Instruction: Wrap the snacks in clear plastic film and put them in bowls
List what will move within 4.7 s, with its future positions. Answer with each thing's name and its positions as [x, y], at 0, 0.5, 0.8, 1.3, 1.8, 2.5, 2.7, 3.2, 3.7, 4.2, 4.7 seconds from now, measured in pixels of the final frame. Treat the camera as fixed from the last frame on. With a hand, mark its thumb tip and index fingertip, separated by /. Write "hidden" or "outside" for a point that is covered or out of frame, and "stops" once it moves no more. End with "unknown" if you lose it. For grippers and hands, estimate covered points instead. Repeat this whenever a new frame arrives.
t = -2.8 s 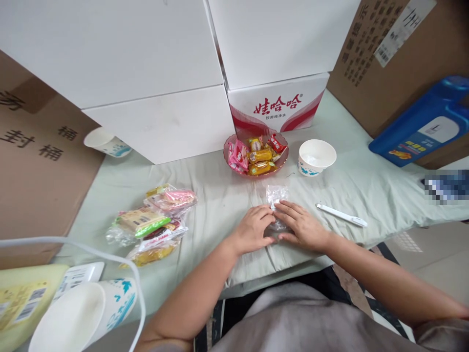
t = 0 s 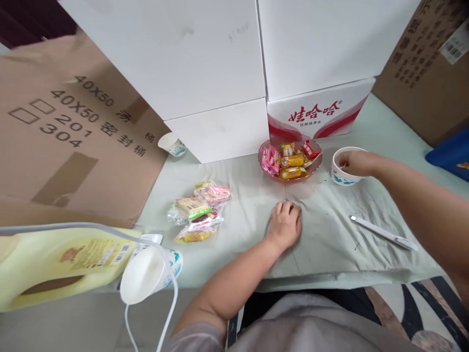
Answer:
pink snack packet: [216, 194] [224, 190] [229, 188] [298, 223] [293, 222] [291, 221] [291, 222] [290, 223] [287, 233] [287, 240] [310, 237]
clear plastic film sheet: [218, 194] [226, 190] [231, 188] [297, 222] [290, 222] [280, 212] [284, 216] [290, 214] [291, 213] [298, 216] [298, 218]
white utility knife: [383, 233] [373, 228] [367, 225] [367, 224] [362, 222] [353, 219] [377, 225] stops
left hand: [299, 219]/[300, 210] [235, 202]/[230, 186] [225, 191]/[225, 187] [295, 211]/[293, 206] [283, 201]/[285, 202] [241, 182]/[237, 182] [263, 201]/[264, 205] [271, 205]/[278, 203] [278, 212]/[278, 211] [279, 226]/[280, 211] [271, 233]/[277, 209]

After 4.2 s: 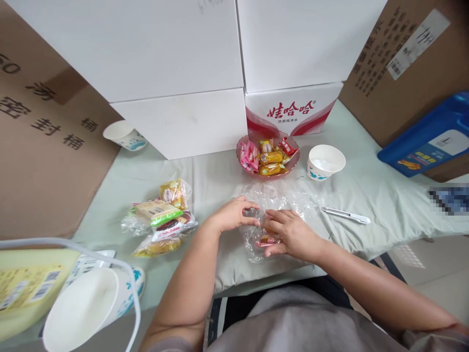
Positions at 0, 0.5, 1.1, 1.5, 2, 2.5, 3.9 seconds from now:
pink snack packet: [269, 238] [291, 232] [270, 167] stops
clear plastic film sheet: [278, 213] [279, 214] [287, 219] [284, 220] [273, 222] [279, 223] [269, 222]
left hand: [260, 225]/[261, 209] [252, 233]/[258, 207] [253, 234]/[258, 205] [253, 231]/[257, 205] [255, 210]/[255, 198] [255, 270]/[262, 256] [224, 221]/[223, 220]
right hand: [264, 251]/[262, 226] [296, 233]/[295, 234] [275, 164]/[270, 164] [287, 185]/[278, 182] [288, 237]/[286, 204] [320, 254]/[309, 223] [317, 221]/[309, 215]

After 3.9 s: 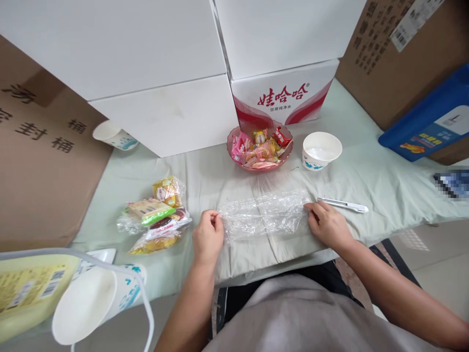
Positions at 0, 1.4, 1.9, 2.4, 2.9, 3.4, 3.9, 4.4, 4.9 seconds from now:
clear plastic film sheet: [264, 215] [269, 219] [264, 221] [263, 223] [266, 221] [263, 218] [264, 218] [264, 220] [285, 246]
left hand: [218, 216]/[217, 215] [253, 233]/[256, 219] [268, 238]/[266, 212] [231, 254]/[228, 235] [219, 250]/[227, 249] [218, 217]/[219, 214] [227, 217]/[223, 208] [249, 243]/[248, 218] [305, 284]/[304, 244]
right hand: [312, 212]/[304, 207] [310, 215]/[303, 208] [281, 224]/[279, 204] [304, 242]/[300, 220] [318, 234]/[312, 233] [307, 210]/[305, 209] [301, 206]/[302, 200] [289, 252]/[284, 216] [322, 275]/[309, 272]

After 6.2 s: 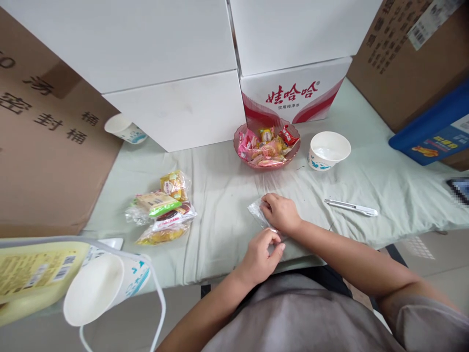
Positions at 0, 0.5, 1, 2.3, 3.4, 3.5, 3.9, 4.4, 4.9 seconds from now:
clear plastic film sheet: [262, 215] [270, 228] [269, 214] [270, 217] [266, 214] [268, 216] [325, 149] hidden hidden
left hand: [281, 244]/[280, 245] [255, 212]/[260, 213] [259, 209]/[266, 202] [262, 219]/[274, 199] [263, 214]/[267, 207] [259, 212]/[267, 206] [262, 211]/[267, 207] [264, 212]/[267, 208] [177, 197]/[145, 194]
right hand: [263, 206]/[263, 202] [261, 206]/[260, 202] [277, 246]/[271, 226] [274, 213]/[273, 212] [274, 217]/[270, 212] [276, 222]/[270, 220] [331, 152]/[325, 151] [322, 157]/[320, 156] [348, 205]/[349, 196]

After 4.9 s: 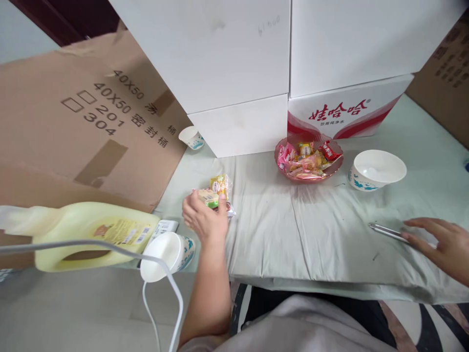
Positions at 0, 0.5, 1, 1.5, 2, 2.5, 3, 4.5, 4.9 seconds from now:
green-edged cracker packet: [208, 198] [309, 217] [322, 218] [315, 220] [317, 224] [328, 224] [316, 208] [312, 217] [312, 218]
clear plastic film sheet: [207, 198] [309, 217] [322, 218] [315, 220] [317, 223] [326, 222] [322, 208] [303, 217] [306, 233]
white utility knife: [392, 233] [394, 231] [370, 222] [354, 221] [386, 226] stops
left hand: [225, 196]/[204, 189] [295, 233]/[306, 235] [307, 232]/[317, 230] [307, 228]/[311, 211] [297, 216]/[301, 218] [302, 228]/[302, 216] [279, 204]/[279, 204] [278, 199]/[278, 201] [281, 207]/[285, 205]
right hand: [399, 235]/[400, 224] [399, 238]/[397, 227] [373, 232]/[365, 221] [368, 229]/[358, 221] [331, 229]/[329, 213] [359, 211]/[354, 211] [382, 206]/[383, 202] [326, 253]/[327, 255] [314, 238]/[301, 235]

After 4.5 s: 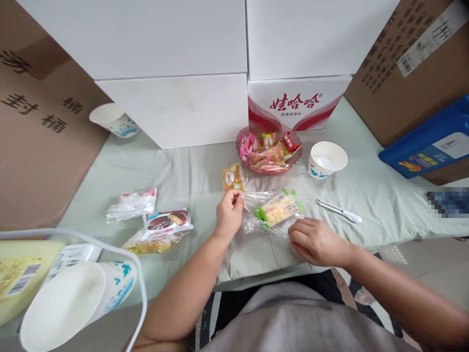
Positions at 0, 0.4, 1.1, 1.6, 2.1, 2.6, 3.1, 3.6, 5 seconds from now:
green-edged cracker packet: [278, 209] [278, 210] [319, 195] [273, 116] [266, 140] stops
clear plastic film sheet: [270, 211] [275, 229] [287, 221] [293, 222] [282, 221] [274, 227] [275, 235] [285, 229] [266, 220]
yellow snack in clear film: [234, 179] [234, 179] [234, 179] [234, 179] [226, 174] [198, 172] stops
left hand: [243, 194]/[244, 197] [247, 204]/[251, 201] [252, 210]/[260, 198] [253, 210]/[258, 198] [249, 203]/[246, 186] [259, 211]/[258, 205] [261, 219]/[255, 194] [252, 263]/[253, 251] [226, 209]/[224, 209]
right hand: [293, 242]/[293, 244] [282, 231]/[269, 229] [314, 206]/[320, 193] [281, 130]/[275, 114] [273, 176]/[265, 176] [284, 253]/[280, 240] [278, 234]/[284, 198] [332, 288]/[309, 241] [304, 206]/[302, 208]

